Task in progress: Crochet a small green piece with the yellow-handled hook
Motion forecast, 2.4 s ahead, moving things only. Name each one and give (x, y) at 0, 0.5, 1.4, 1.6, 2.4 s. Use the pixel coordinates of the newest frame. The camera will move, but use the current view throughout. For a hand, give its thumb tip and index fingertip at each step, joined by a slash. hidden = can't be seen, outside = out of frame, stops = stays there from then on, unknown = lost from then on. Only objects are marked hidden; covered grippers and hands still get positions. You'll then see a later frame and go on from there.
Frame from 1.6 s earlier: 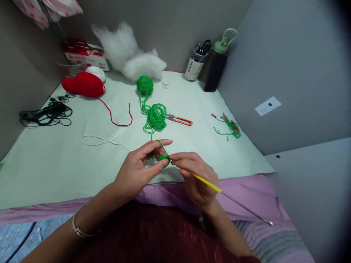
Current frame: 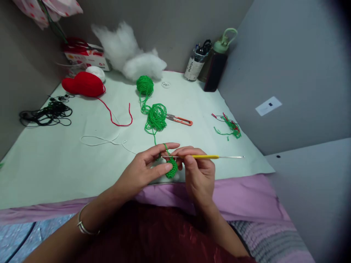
yellow-handled crochet hook: (203, 156) (199, 149) (208, 197) (210, 183) (216, 163)
small green crocheted piece: (172, 168) (166, 165) (165, 165) (165, 161) (165, 164)
left hand: (175, 165)/(179, 146) (174, 170)/(177, 148) (164, 159)/(175, 149) (166, 161)/(178, 148) (169, 159)/(174, 142)
right hand: (184, 154)/(178, 155) (192, 147)/(185, 154) (177, 177)/(167, 172) (179, 171)/(170, 170) (196, 159)/(188, 160)

